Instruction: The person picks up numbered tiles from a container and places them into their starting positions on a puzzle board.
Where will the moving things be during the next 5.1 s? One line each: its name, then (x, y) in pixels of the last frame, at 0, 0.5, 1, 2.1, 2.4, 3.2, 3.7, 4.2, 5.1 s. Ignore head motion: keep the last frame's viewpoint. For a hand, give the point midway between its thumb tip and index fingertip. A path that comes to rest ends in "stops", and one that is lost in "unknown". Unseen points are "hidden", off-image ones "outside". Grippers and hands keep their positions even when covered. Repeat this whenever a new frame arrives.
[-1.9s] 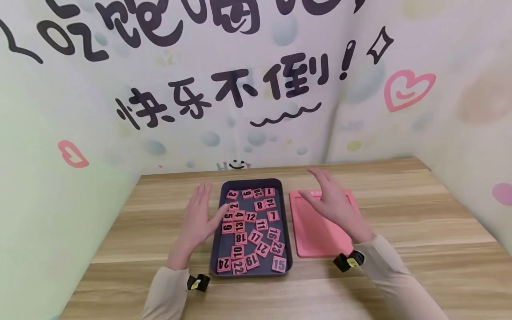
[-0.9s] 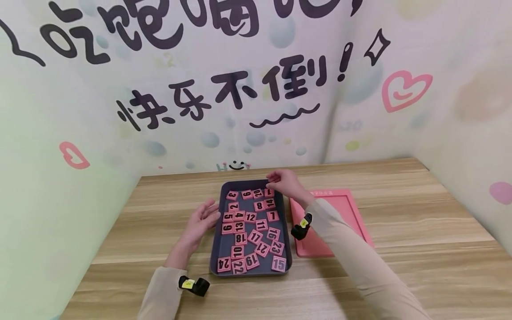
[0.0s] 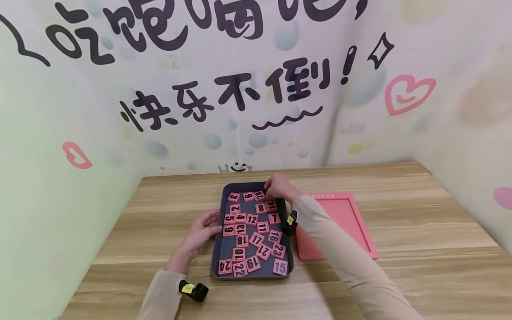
pink number 1 tile: (270, 196) hidden hidden (270, 187) (279, 187) (308, 204) (308, 210) (307, 210) (303, 205)
right hand: (264, 192) (266, 194) (267, 198) (267, 188) (275, 188) (305, 206) stops

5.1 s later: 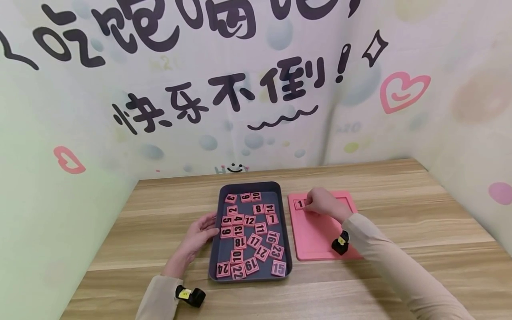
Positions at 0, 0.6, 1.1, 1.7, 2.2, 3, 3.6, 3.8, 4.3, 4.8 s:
pink number 2 tile: (232, 210) (232, 210) (232, 210) (232, 210) (232, 210) (230, 211) (230, 210) (230, 210) (233, 204) (247, 190)
right hand: (305, 209) (305, 208) (282, 192) (247, 190) (232, 200) (230, 208) (229, 208) (230, 210) (234, 206) (247, 192)

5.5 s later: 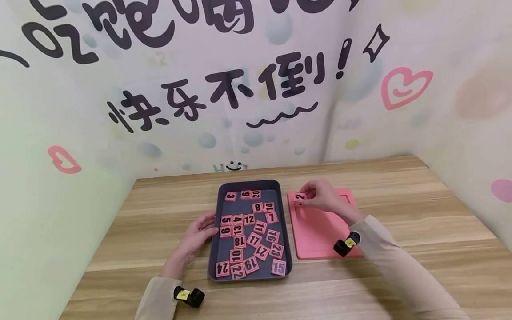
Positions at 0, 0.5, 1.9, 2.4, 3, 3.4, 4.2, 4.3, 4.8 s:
pink number 2 tile: (301, 196) (317, 205) (309, 201) stops
right hand: (299, 199) (316, 208) (315, 206) (314, 206) (314, 205) (314, 206) (261, 185) (253, 186) (235, 190)

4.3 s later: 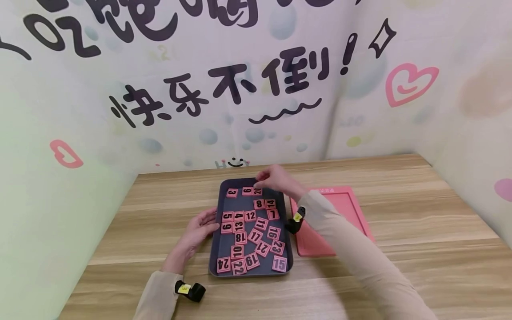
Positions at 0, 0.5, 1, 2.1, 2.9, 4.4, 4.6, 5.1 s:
pink number 3 tile: (232, 193) (232, 193) (231, 193) (243, 185) (313, 199) (325, 202) (323, 200) (322, 198)
right hand: (255, 183) (236, 186) (231, 190) (242, 188) (312, 200) (323, 203) stops

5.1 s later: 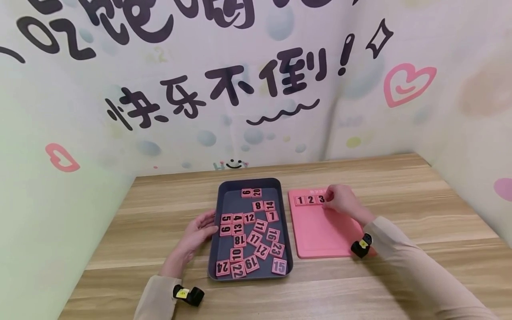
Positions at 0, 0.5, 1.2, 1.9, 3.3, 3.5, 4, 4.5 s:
pink number 4 tile: (238, 218) (238, 218) (238, 218) (237, 217) (308, 209) (318, 213) (330, 213) (334, 210)
right hand: (323, 201) (282, 187) (238, 210) (236, 218) (308, 211) (319, 215) (329, 215) (335, 211)

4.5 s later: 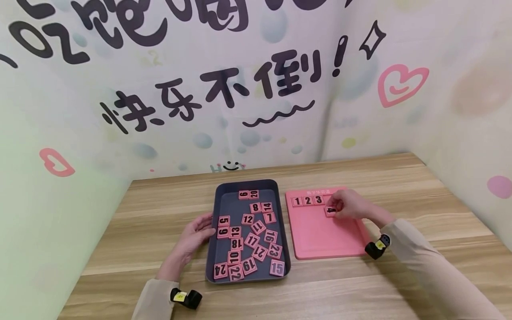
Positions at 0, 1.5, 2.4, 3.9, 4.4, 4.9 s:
pink number 4 tile: (330, 210) (330, 201) hidden (329, 198) stops
pink number 5 tile: (224, 220) (224, 220) (224, 220) (223, 221) (224, 218) (232, 209)
right hand: (331, 212) (333, 203) (294, 187) (222, 219) (223, 219) (232, 210)

